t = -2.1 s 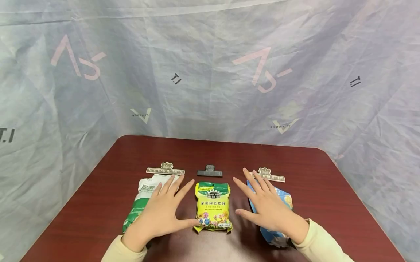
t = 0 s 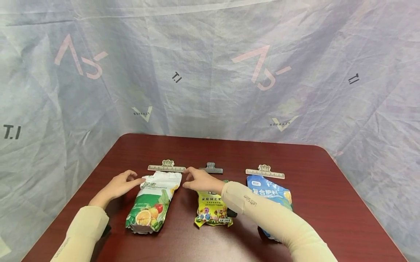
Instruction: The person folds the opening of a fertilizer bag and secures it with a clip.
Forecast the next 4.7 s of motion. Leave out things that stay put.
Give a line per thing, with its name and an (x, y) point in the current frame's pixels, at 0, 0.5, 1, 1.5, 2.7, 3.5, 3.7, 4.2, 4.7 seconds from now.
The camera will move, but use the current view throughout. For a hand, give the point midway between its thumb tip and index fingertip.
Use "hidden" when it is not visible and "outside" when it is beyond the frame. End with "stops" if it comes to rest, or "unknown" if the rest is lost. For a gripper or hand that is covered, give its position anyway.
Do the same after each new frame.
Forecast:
green and white fertilizer bag: (154, 202) (154, 202) (153, 203) (153, 203) (153, 201) (155, 204) (157, 203) (162, 199) (168, 196)
left hand: (140, 178) (141, 179) (143, 179) (144, 181) (146, 175) (143, 172) (144, 171) (147, 169) (151, 167)
right hand: (183, 179) (181, 177) (178, 181) (176, 181) (176, 174) (176, 173) (178, 172) (182, 169) (187, 167)

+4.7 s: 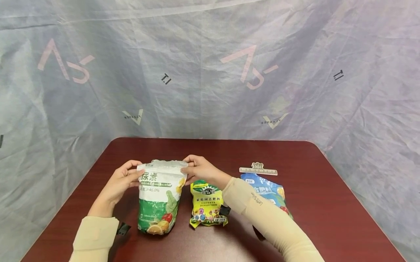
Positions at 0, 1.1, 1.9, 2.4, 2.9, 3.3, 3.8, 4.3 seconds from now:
green and white fertilizer bag: (160, 197) (171, 191) (177, 188) stops
left hand: (144, 170) (151, 169) (156, 167) (157, 166) (156, 164) (160, 167) (162, 170) (159, 172)
right hand: (180, 168) (191, 165) (195, 165) (196, 164) (197, 162) (198, 161) (196, 168) (192, 173)

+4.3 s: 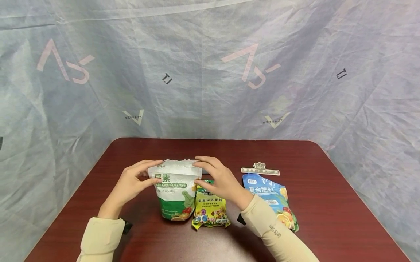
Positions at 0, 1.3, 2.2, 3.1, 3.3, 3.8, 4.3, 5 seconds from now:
left hand: (161, 173) (163, 174) (158, 170) (168, 179) (167, 180) (166, 183) stops
right hand: (194, 174) (193, 178) (192, 180) (192, 179) (192, 180) stops

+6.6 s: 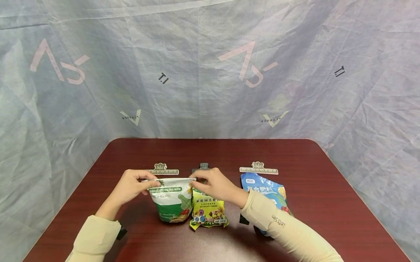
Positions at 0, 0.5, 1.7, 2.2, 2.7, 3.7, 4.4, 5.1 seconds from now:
left hand: (159, 184) (159, 185) (153, 166) (157, 160) (161, 165) (161, 170) stops

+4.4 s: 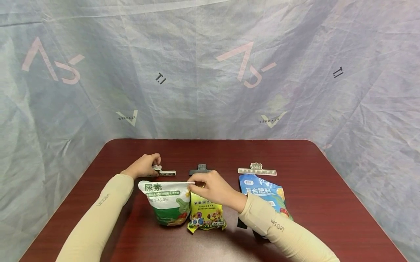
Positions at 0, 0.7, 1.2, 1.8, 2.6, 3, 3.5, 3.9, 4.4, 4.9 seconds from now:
long white bag clip: (157, 172) (156, 171) (154, 170) (152, 169) (156, 162) (159, 163) (161, 171) (163, 175) (161, 175) (160, 178)
left hand: (158, 171) (158, 172) (156, 168) (154, 165) (159, 159) (163, 161) (166, 170) (167, 174) (165, 174) (164, 176)

